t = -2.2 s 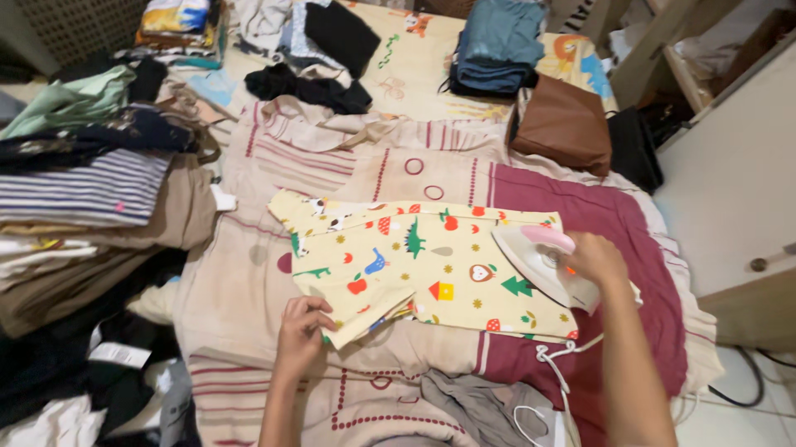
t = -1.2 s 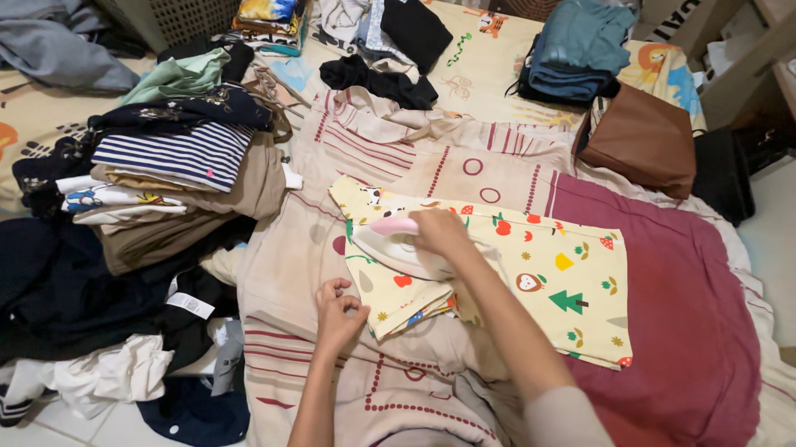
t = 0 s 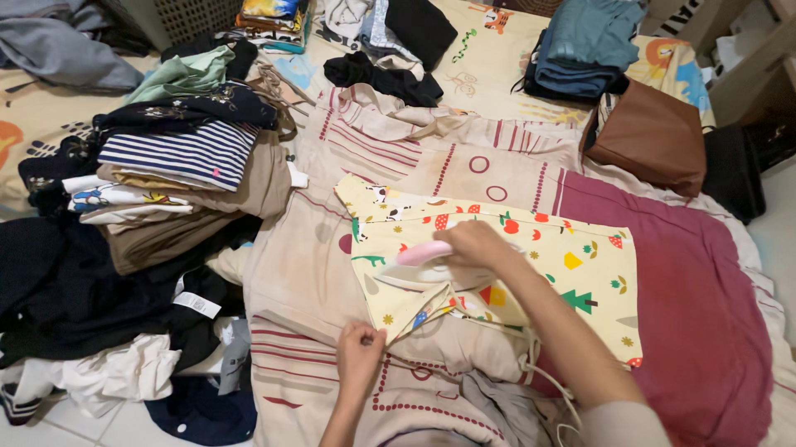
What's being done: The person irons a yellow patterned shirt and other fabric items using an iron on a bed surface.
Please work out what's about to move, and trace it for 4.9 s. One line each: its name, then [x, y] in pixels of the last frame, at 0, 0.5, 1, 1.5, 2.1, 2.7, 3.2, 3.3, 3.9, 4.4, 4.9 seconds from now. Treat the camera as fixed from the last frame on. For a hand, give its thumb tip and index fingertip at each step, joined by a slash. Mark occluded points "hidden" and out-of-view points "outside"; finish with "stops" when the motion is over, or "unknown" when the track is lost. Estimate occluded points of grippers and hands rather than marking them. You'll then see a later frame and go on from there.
pink and white iron: [429, 267] [380, 282] [466, 263] [562, 284] [505, 281] [549, 306] [595, 312] [525, 281] [389, 235] [396, 239] [577, 265]
yellow patterned shirt: [491, 276] [489, 274] [484, 268] [475, 269] [471, 265] [473, 259] [469, 263] [469, 262] [486, 261] [491, 264] [474, 266]
left hand: [383, 331]/[374, 341] [349, 331]/[358, 335] [384, 326]/[385, 329] [373, 294]/[380, 302] [371, 294]/[367, 295] [368, 292]/[367, 294] [359, 250]/[349, 251] [356, 252]/[348, 253] [345, 258]/[327, 250] [350, 254]/[349, 256] [358, 254]/[352, 258]
right hand: [440, 263]/[442, 250] [398, 274]/[394, 261] [466, 258]/[476, 245] [568, 278]/[577, 266] [518, 281]/[517, 265] [561, 303]/[558, 277] [608, 312]/[609, 295] [542, 279]/[542, 266] [390, 229]/[396, 215] [397, 232]/[407, 220] [594, 262]/[595, 248]

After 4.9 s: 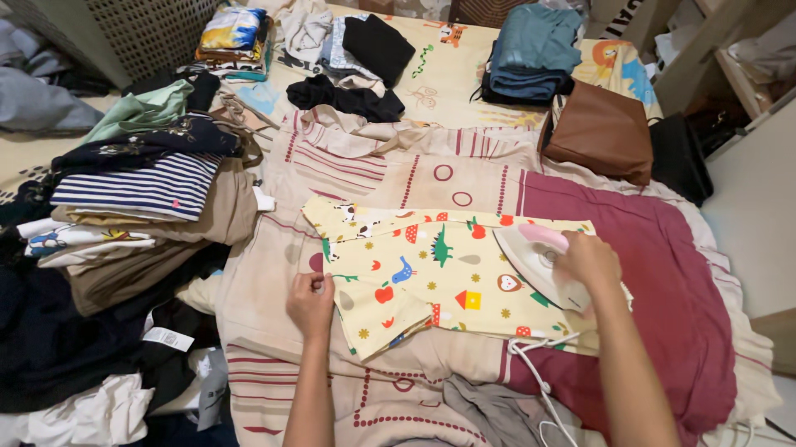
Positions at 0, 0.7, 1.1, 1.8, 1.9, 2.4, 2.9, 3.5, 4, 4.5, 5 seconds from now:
pink and white iron: [544, 261] [425, 256] [469, 263] [351, 233] [379, 232] [592, 255] [438, 273] [543, 295] [583, 320] [619, 266] [684, 287]
yellow patterned shirt: [444, 273] [458, 283] [448, 283] [458, 271] [456, 266] [447, 268] [449, 266] [456, 264] [467, 260] stops
left hand: [328, 275]/[322, 280] [326, 282]/[321, 286] [324, 280]/[320, 283] [323, 279]/[320, 283] [323, 279]/[321, 282] [328, 279]/[325, 284] [340, 316]/[330, 285] [369, 244]/[376, 233] [428, 271]/[418, 257] [466, 316]/[457, 275] [475, 334]/[472, 303]
right hand: [558, 256]/[558, 243] [425, 249]/[429, 235] [480, 256]/[476, 243] [360, 216]/[361, 212] [389, 214]/[389, 213] [604, 250]/[620, 240] [451, 264]/[449, 252] [563, 287]/[562, 274] [603, 314]/[603, 301] [630, 260]/[647, 259] [716, 274]/[729, 275]

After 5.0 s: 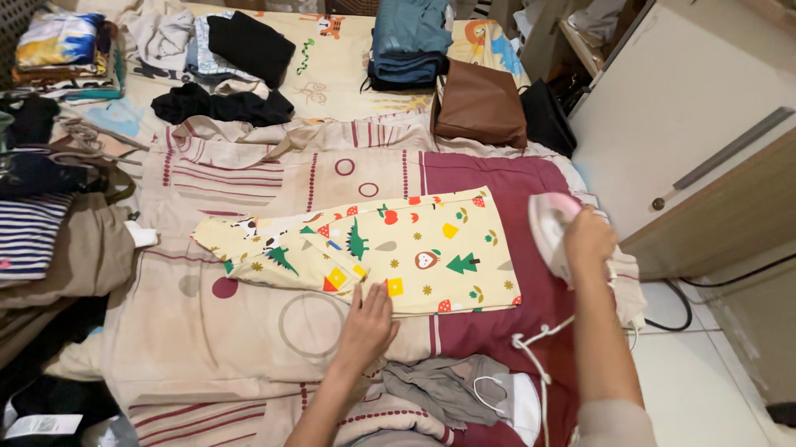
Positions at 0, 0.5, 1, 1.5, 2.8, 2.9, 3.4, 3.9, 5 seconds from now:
pink and white iron: [558, 233] [567, 236] [567, 236] [567, 236] [567, 236] [567, 236] [567, 236] [553, 237] [347, 311]
yellow patterned shirt: [371, 253] [372, 258] [393, 279] [372, 265] [358, 264] [359, 262] [362, 259] [370, 262] [353, 256]
left hand: [395, 323]/[385, 294] [469, 298]/[469, 280] [495, 327]/[499, 304] [422, 350]/[390, 313] [361, 322]/[366, 317] [344, 322]/[344, 316] [319, 317]/[311, 299] [319, 318]/[312, 305] [235, 304]/[218, 287]
right hand: [578, 217]/[587, 215] [537, 276]/[549, 273] [524, 257]/[510, 263] [409, 200]/[410, 200] [390, 245]/[401, 211] [385, 255]/[397, 224] [377, 272]/[377, 244] [557, 225]/[568, 213] [360, 301]/[352, 288]

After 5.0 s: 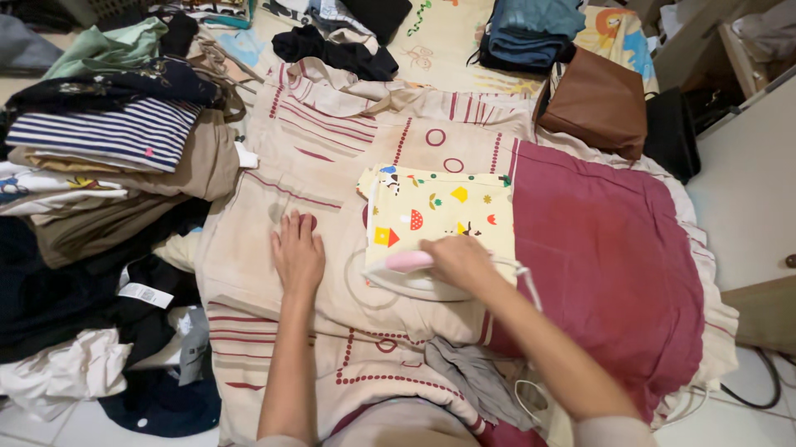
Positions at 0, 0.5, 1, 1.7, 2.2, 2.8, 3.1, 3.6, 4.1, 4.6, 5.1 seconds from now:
pink and white iron: [417, 273] [491, 277] [398, 277] [447, 260] [421, 243] [480, 236] [394, 214] [513, 227] [444, 205] [414, 202] [525, 217]
left hand: [318, 236]/[307, 216] [314, 238]/[305, 217] [295, 235]/[305, 222] [298, 236]/[305, 220] [296, 236]/[306, 222] [297, 234]/[305, 220] [296, 235]/[304, 221] [298, 238]/[305, 223] [298, 236]/[306, 222] [350, 251]/[328, 224] [374, 275]/[347, 220]
right hand: [432, 267]/[428, 253] [504, 275]/[503, 254] [409, 274]/[410, 259] [460, 257]/[461, 243] [426, 240]/[428, 225] [485, 232]/[490, 217] [404, 209]/[403, 197] [510, 223]/[524, 207] [445, 203]/[451, 189] [415, 201]/[421, 186] [519, 211]/[533, 198]

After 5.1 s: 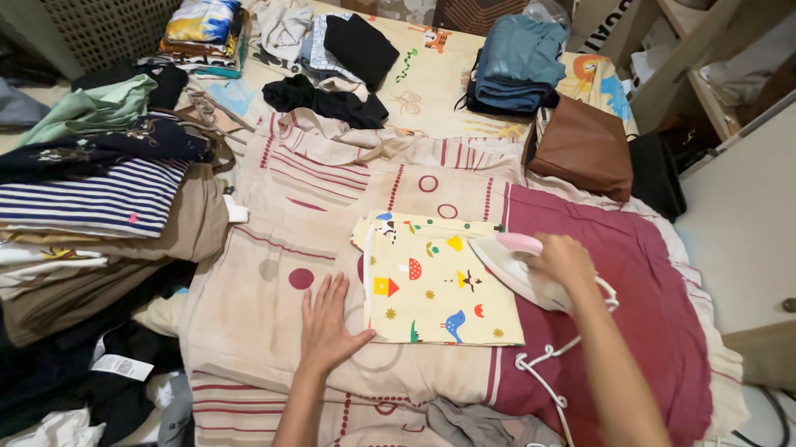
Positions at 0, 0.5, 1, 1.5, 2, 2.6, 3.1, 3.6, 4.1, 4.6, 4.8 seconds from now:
pink and white iron: [525, 267] [394, 238] [481, 256] [475, 248] [413, 245] [484, 272] [406, 292] [513, 322] [385, 351] [576, 346] [637, 298]
left hand: [372, 334]/[343, 278] [374, 336]/[339, 272] [373, 336]/[338, 276] [371, 336]/[343, 272] [371, 338]/[342, 278] [336, 314]/[329, 271] [314, 314]/[315, 274] [298, 317]/[313, 275] [278, 313]/[300, 277] [315, 313]/[307, 279] [317, 313]/[308, 280]
right hand: [518, 261]/[531, 246] [387, 232]/[400, 219] [471, 249]/[486, 234] [471, 245]/[481, 230] [406, 238]/[419, 224] [485, 268]/[484, 253] [400, 287]/[409, 272] [518, 316]/[520, 301] [392, 337]/[388, 327] [585, 341]/[588, 320] [663, 295]/[661, 291]

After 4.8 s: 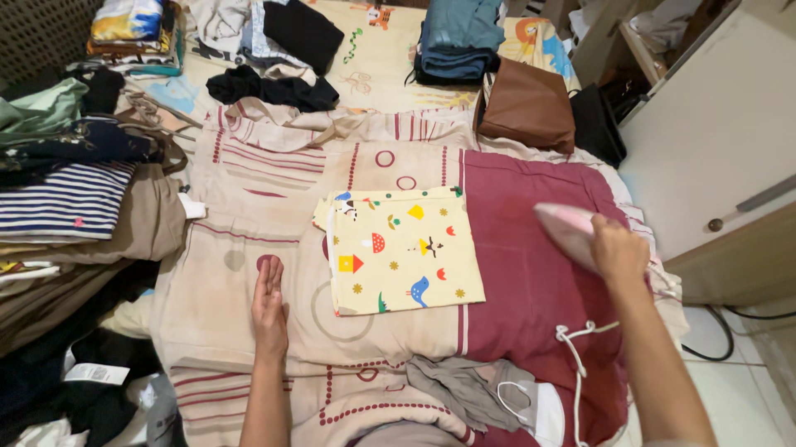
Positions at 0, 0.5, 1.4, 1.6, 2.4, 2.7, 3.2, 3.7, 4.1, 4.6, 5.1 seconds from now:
pink and white iron: [575, 235] [587, 248] [587, 248] [587, 248] [588, 247] [576, 233] [448, 262] [401, 249] [486, 274] [374, 234] [487, 242]
yellow patterned shirt: [402, 250] [402, 250] [391, 230] [348, 250] [411, 259] [409, 258] [397, 251] [395, 260] [401, 251] stops
left hand: [279, 290]/[267, 261] [290, 292]/[275, 259] [352, 263]/[378, 268] [312, 220]/[358, 210] [346, 265]/[326, 248] [331, 271]/[320, 256] [323, 276]/[309, 260] [314, 277]/[305, 263] [318, 279]/[303, 264] [323, 283]/[310, 262] [320, 284]/[307, 258]
right hand: [600, 230]/[598, 227] [515, 261]/[520, 253] [419, 233]/[417, 210] [436, 275]/[412, 257] [558, 259]/[560, 250] [565, 244]/[569, 231] [446, 257]/[447, 238] [394, 243]/[402, 225] [491, 270]/[492, 250] [366, 231]/[375, 214] [491, 238]/[493, 219]

